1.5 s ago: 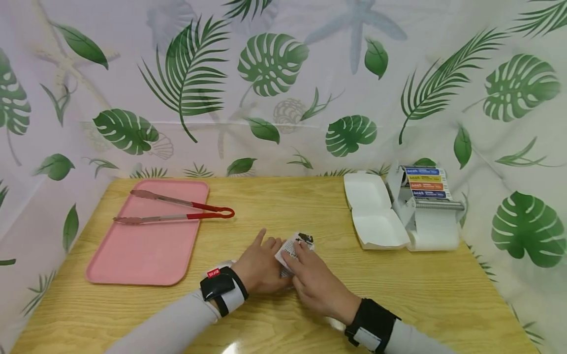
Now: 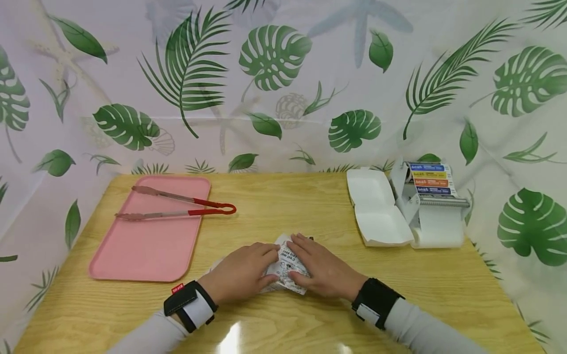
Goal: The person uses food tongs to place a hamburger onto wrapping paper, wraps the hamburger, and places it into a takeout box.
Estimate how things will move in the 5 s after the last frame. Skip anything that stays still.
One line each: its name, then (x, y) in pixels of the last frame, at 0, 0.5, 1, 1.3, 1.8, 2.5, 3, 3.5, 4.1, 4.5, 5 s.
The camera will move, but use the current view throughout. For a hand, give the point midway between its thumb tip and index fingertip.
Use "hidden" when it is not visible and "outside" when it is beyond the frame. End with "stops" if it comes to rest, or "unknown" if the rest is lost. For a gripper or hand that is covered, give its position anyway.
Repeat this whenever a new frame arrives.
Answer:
hamburger in printed white wrapping paper: (283, 264) (276, 265) (274, 266) (278, 266) (279, 266) (273, 267) (272, 266) (274, 267) (281, 268) (285, 266) (291, 267)
left hand: (287, 262) (271, 261) (267, 256) (279, 255) (283, 250) (253, 251) (246, 254) (250, 240) (275, 253) (286, 246) (296, 237)

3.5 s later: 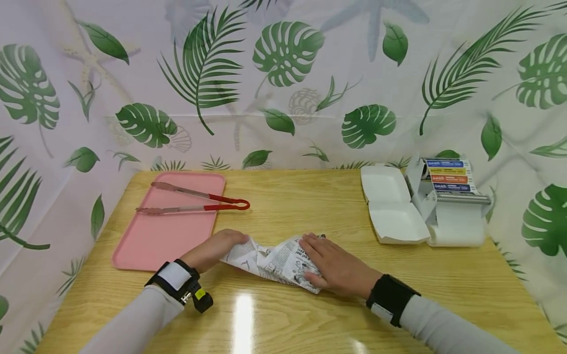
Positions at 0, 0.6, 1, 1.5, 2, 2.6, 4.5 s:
hamburger in printed white wrapping paper: (286, 263) (293, 263) (298, 262) (304, 263) (303, 262) (301, 264) hidden
left hand: (263, 235) (288, 248) (299, 242) (308, 233) (308, 235) (303, 238) unknown

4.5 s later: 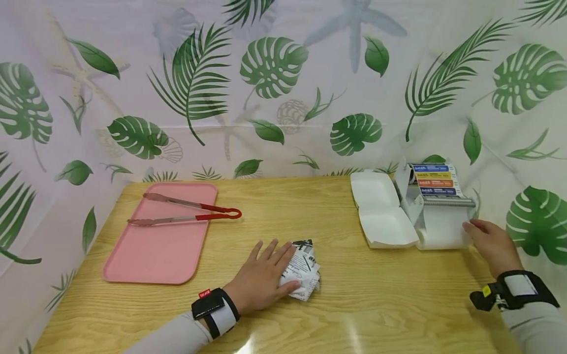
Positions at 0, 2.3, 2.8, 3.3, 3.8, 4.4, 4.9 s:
black label sticker: (441, 199) (441, 199) (444, 197) (397, 217) (332, 246) (312, 265) (314, 265)
right hand: (467, 218) (473, 206) (469, 203) unknown

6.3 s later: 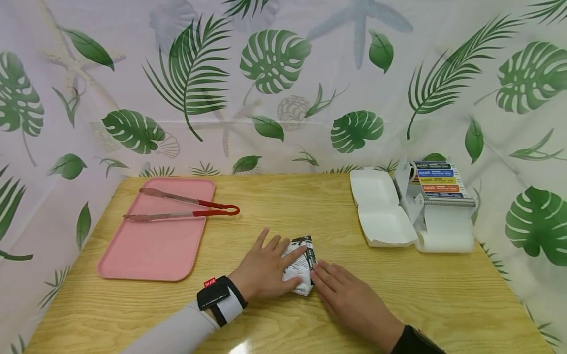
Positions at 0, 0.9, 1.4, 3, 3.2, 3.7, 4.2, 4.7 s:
hamburger in printed white wrapping paper: (295, 267) (284, 269) (278, 270) (246, 276) (245, 277) (240, 276) (243, 269) (312, 295)
black label sticker: (311, 263) (301, 267) (295, 269) (263, 274) (262, 274) (264, 275) (267, 268) (338, 301)
white clamshell takeout box: (380, 206) (379, 208) (377, 215) (311, 282) stops
right hand: (322, 275) (385, 236) (377, 248) (308, 331) (296, 296) (264, 248) (270, 241) (338, 264)

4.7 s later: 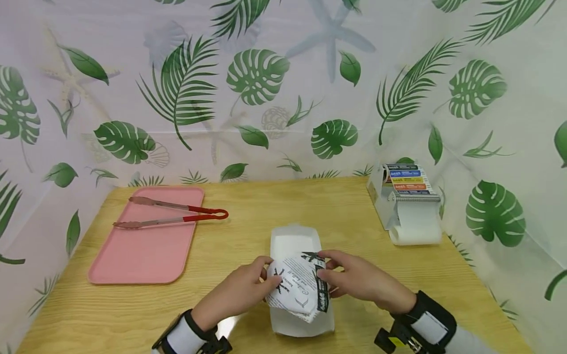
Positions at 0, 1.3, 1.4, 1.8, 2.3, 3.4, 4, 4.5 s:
hamburger in printed white wrapping paper: (297, 285) (304, 304) (303, 304) (302, 301) (301, 299) stops
black label sticker: (322, 290) (327, 302) (326, 302) (325, 295) (324, 295) (323, 298) (322, 298) (319, 294)
left hand: (286, 261) (297, 295) (296, 294) (295, 290) stops
right hand: (321, 256) (327, 285) (327, 288) (324, 289) (322, 286) stops

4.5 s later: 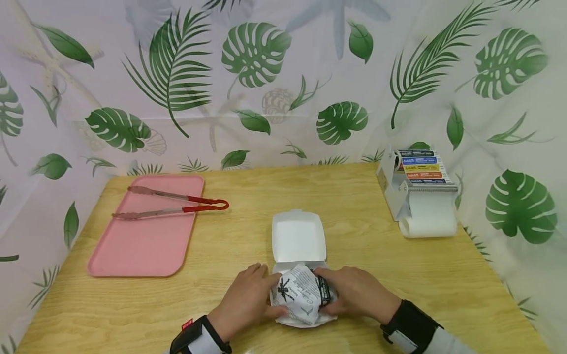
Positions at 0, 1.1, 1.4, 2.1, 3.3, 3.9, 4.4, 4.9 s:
left hand: (293, 286) (295, 288) (295, 288) (290, 266) (312, 281) (295, 250) (281, 210) (285, 238)
right hand: (323, 284) (325, 286) (325, 284) (330, 230) (319, 231) (323, 225) (321, 221) (325, 238)

